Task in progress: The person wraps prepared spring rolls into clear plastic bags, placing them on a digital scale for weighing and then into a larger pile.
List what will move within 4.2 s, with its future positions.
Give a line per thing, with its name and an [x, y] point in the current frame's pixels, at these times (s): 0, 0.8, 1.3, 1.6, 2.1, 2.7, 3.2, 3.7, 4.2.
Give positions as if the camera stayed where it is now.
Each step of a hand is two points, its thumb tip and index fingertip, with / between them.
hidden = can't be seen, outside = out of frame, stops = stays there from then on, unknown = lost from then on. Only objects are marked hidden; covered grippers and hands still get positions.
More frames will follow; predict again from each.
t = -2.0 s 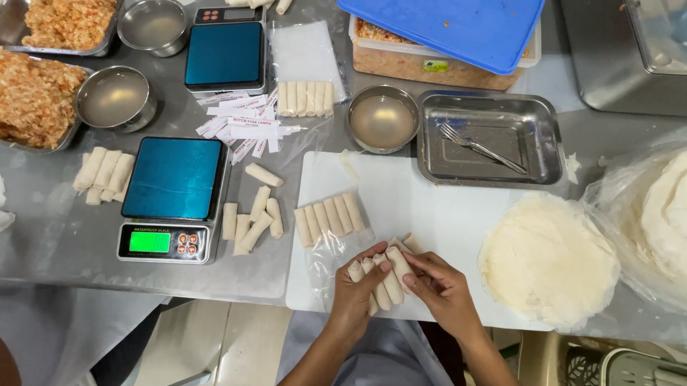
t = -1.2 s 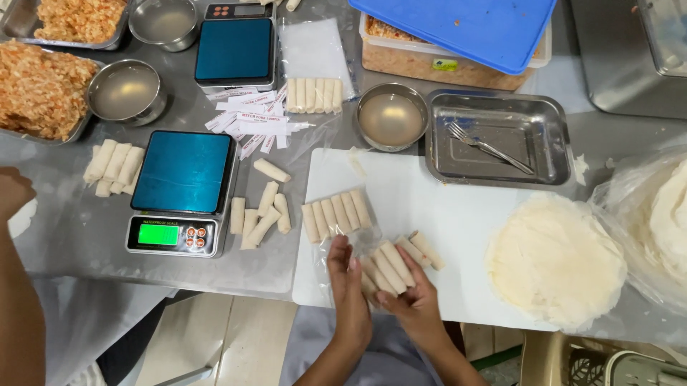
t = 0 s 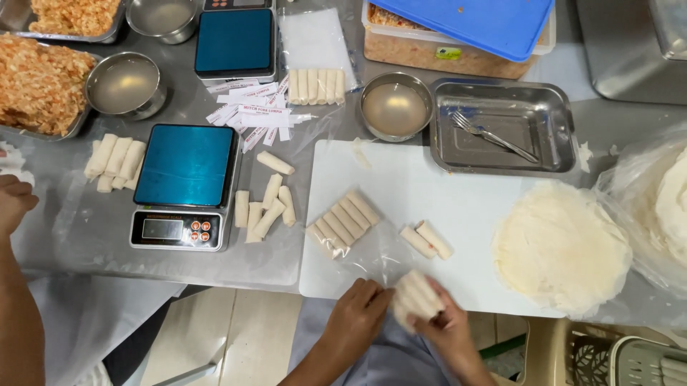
bunch of four spring rolls: [416, 299] [364, 259] [362, 259] [361, 259] [361, 259] [361, 259] [364, 259] [370, 260] [361, 259]
left hand: [380, 295]/[392, 291] [385, 293]/[390, 285] [384, 293]/[391, 284] [381, 294]/[387, 287] [377, 297]/[383, 287] [342, 264]/[342, 248] [335, 237]/[327, 217] [353, 237]/[341, 209] [430, 313]/[418, 270]
right hand: [408, 319]/[420, 278] [377, 279]/[383, 238] [375, 266]/[374, 241] [384, 295]/[383, 260] [372, 288]/[366, 280] [376, 292]/[374, 273] [371, 284]/[368, 282] [389, 283]/[389, 257] [434, 256]/[441, 233]

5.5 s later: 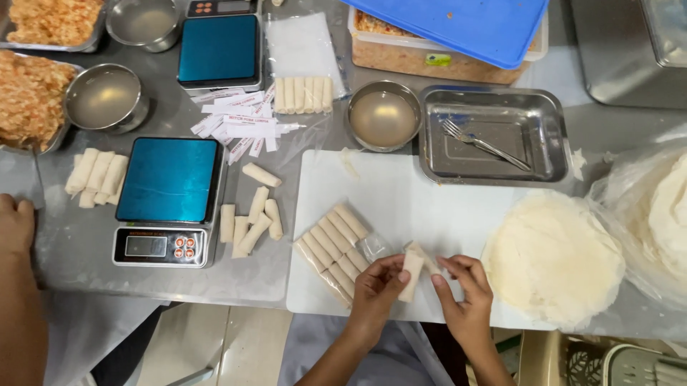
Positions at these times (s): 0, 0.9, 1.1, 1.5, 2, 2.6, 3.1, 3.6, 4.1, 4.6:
pair of spring rolls: [416, 269] [433, 270] [435, 272] [435, 277] [437, 279] [431, 284] [422, 294] [405, 283] [394, 279] [390, 283]
left hand: [405, 273]/[409, 257] [419, 270]/[423, 256] [420, 276]/[422, 259] [424, 281]/[424, 265] [425, 284]/[425, 267] [419, 291]/[405, 256] [413, 304]/[408, 273] [390, 292]/[391, 265] [371, 271]/[381, 263] [382, 300]/[381, 264]
right hand: [433, 280]/[436, 260] [442, 283]/[441, 263] [452, 281]/[453, 258] [454, 284]/[452, 262] [457, 288]/[455, 265] [429, 303]/[444, 273] [424, 310]/[430, 282] [415, 299]/[417, 284] [404, 297]/[405, 286] [400, 302]/[401, 258]

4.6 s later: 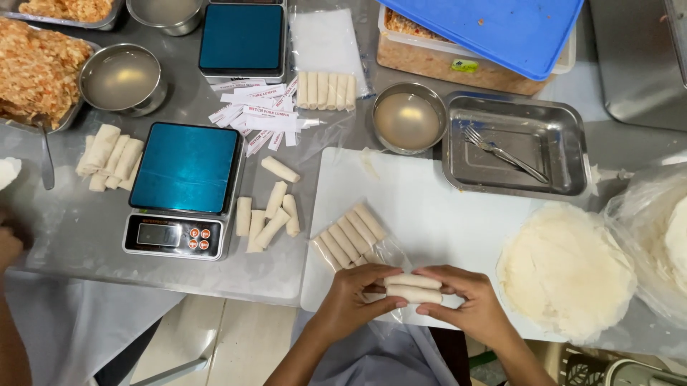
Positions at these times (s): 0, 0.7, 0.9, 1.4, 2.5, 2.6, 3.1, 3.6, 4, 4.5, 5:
clear plastic bag of spring rolls: [354, 243] [354, 243] [354, 243] [355, 272] [354, 280] [351, 276] [356, 271] [362, 277] [360, 272] [362, 275] [355, 267]
pair of spring rolls: [413, 288] [424, 133] [426, 135] [464, 135] [425, 283] [413, 284] [398, 272] [385, 262] stops
left hand: [404, 305]/[403, 269] [304, 247]/[310, 244] [300, 248]/[306, 249] [347, 294]/[336, 267] [398, 237]/[403, 232] [411, 244]/[416, 241] [420, 268]/[415, 271] [356, 250]/[368, 236] [378, 301]/[369, 252] [349, 245]/[342, 223] [405, 332]/[402, 295]
right hand: [419, 307]/[423, 264] [427, 138]/[427, 120] [429, 140]/[431, 124] [465, 142]/[470, 121] [413, 288]/[428, 269] [405, 291]/[418, 270] [420, 295]/[431, 262] [435, 282]/[435, 256] [429, 285]/[432, 250] [411, 289]/[420, 246] [418, 290]/[427, 248]

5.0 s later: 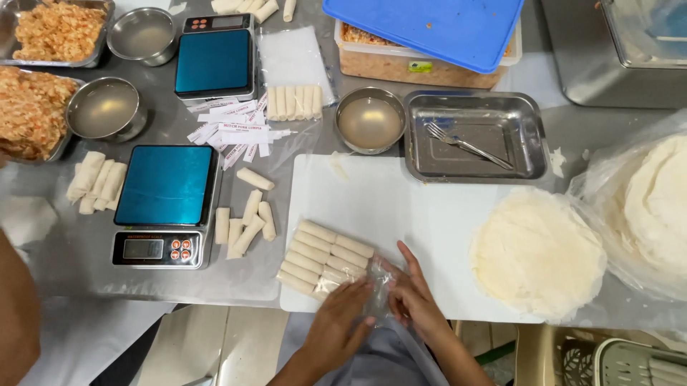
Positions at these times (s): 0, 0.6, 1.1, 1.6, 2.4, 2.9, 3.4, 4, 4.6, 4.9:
clear plastic bag of spring rolls: [328, 263] [330, 260] [402, 327] outside outside outside stops
clear bag with six spring rolls: [294, 105] [294, 105] [294, 105] [294, 105] [294, 105] [294, 105] [294, 105] [294, 105] [266, 138] [143, 174]
left hand: [376, 320]/[373, 285] [360, 316]/[367, 319] [406, 379]/[404, 380] [410, 368]/[417, 361] [419, 353]/[426, 347] [407, 347]/[412, 344] [386, 322]/[391, 317] [295, 313]/[296, 305] [268, 315]/[271, 306] [262, 319]/[266, 312]
right hand: [389, 279]/[398, 239] [401, 318]/[396, 314] [452, 358]/[447, 370] outside outside [516, 271]/[522, 257] [530, 264]/[528, 256] [310, 156]/[287, 146] [226, 70]/[220, 75] [154, 151]/[146, 152]

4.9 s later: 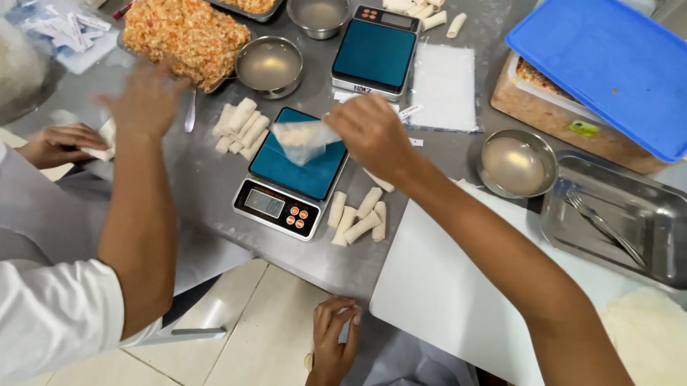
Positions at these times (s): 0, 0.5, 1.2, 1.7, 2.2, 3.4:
clear bag with six spring rolls: [304, 139] [308, 149] [308, 149] [308, 149] [427, 188] [477, 115]
round spring roll wrapper: [649, 332] [649, 332] [649, 332] [649, 332] hidden [670, 353]
left hand: [355, 316]/[360, 309] [350, 313]/[355, 307] [354, 314]/[359, 308] [356, 314]/[361, 308] [362, 311]/[367, 305] [464, 335]/[472, 338]
right hand: [336, 125]/[332, 124] [401, 189]/[385, 175] [390, 177]/[382, 159] [345, 185]/[340, 174] [432, 118]/[423, 120] outside

